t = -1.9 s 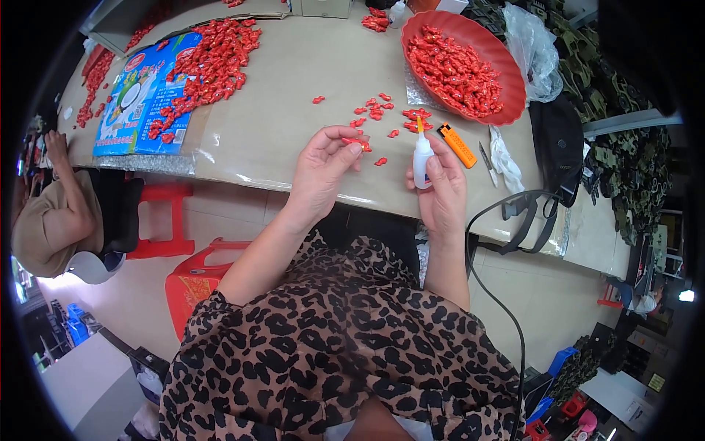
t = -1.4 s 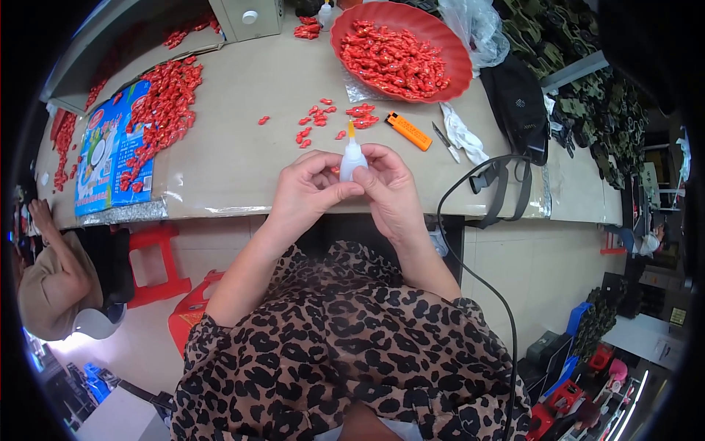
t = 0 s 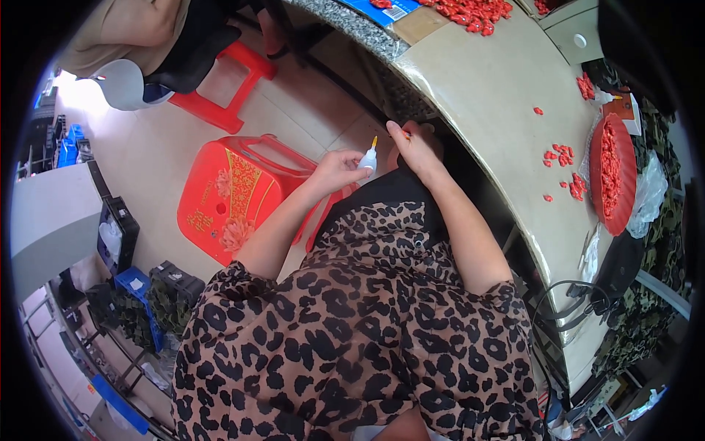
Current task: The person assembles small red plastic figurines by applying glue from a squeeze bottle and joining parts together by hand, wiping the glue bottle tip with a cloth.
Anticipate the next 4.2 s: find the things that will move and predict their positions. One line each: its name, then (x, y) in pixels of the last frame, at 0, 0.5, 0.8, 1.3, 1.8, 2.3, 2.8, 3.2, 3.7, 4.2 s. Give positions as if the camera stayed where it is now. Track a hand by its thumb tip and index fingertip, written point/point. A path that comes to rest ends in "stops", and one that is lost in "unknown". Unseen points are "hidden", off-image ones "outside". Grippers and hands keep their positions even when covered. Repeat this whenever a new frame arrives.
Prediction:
right hand: (391, 127)/(403, 140) (396, 128)/(409, 135) (397, 128)/(410, 134) (395, 130)/(412, 134) (397, 131)/(412, 135) (397, 130)/(411, 135) (400, 130)/(413, 136) (405, 120)/(417, 134) stops

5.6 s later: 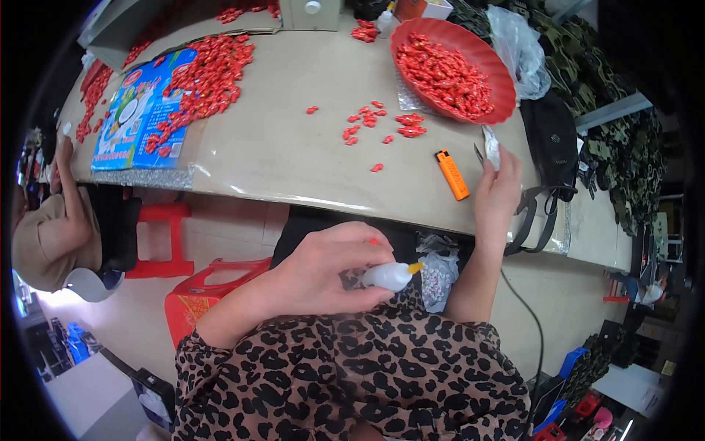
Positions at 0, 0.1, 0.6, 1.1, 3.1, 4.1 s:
white glue bottle with yellow nozzle: (387, 276) (402, 264) (466, 237) (461, 241) (432, 151) (417, 174)
white wiping cloth: (491, 149) (496, 152) (496, 190) (526, 185) (497, 148) (497, 148)
red plastic figurine body: (374, 243) (392, 231) (457, 227) hidden (354, 151) (350, 161)
left hand: (385, 295)/(393, 267) (400, 283)/(407, 257) (468, 247)/(470, 239) (461, 250)/(464, 242) (346, 155)/(353, 137) (359, 172)/(350, 153)
right hand: (486, 165)/(494, 154) (506, 168)/(515, 160) (511, 205)/(502, 192) (529, 203)/(520, 194) (457, 145)/(436, 136) (412, 179)/(425, 163)

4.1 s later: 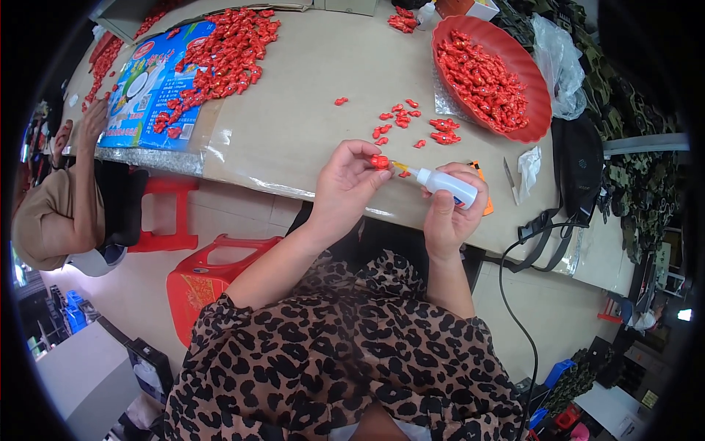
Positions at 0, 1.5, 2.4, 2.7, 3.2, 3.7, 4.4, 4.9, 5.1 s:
white glue bottle with yellow nozzle: (448, 187) (445, 185) (462, 169) (456, 173) (450, 177) (450, 177) (451, 179) (455, 177) (460, 177)
right hand: (443, 193)/(457, 176) (435, 189)/(451, 175) (482, 170)/(467, 157) (462, 175)/(460, 163) (452, 177)/(456, 165) (449, 178)/(457, 166) (450, 180)/(457, 169) (456, 177)/(460, 166) (465, 177)/(466, 167)

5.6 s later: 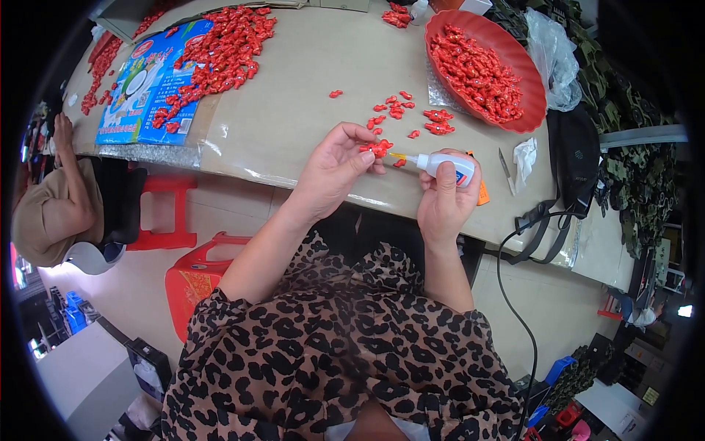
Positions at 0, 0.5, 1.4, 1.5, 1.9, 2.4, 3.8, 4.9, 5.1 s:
white glue bottle with yellow nozzle: (447, 166) (448, 168) (447, 170) (453, 169) (464, 165) (451, 172) (453, 183) (445, 194) (444, 192)
red plastic figurine body: (377, 149) (377, 148) (377, 148) (377, 147) (374, 150) (361, 143) (399, 162) (401, 174) (403, 172)
small red plastic figurine part: (399, 163) (399, 163) (399, 163) (399, 163) (399, 163) (399, 163) (430, 159) (410, 173) (411, 171)
left hand: (374, 154)/(375, 138) (374, 153)/(375, 137) (373, 151)/(375, 137) (372, 150)/(375, 136) (362, 145)/(374, 143) (346, 135)/(361, 134) (390, 151)/(404, 153) (393, 164)/(402, 164) (394, 165)/(402, 163)
right hand: (451, 164)/(452, 157) (450, 165)/(452, 159) (442, 168)/(454, 159) (450, 169)/(460, 158) (458, 172)/(464, 144) (441, 172)/(453, 152) (441, 168)/(440, 163) (417, 181)/(420, 178) (418, 179)/(419, 178)

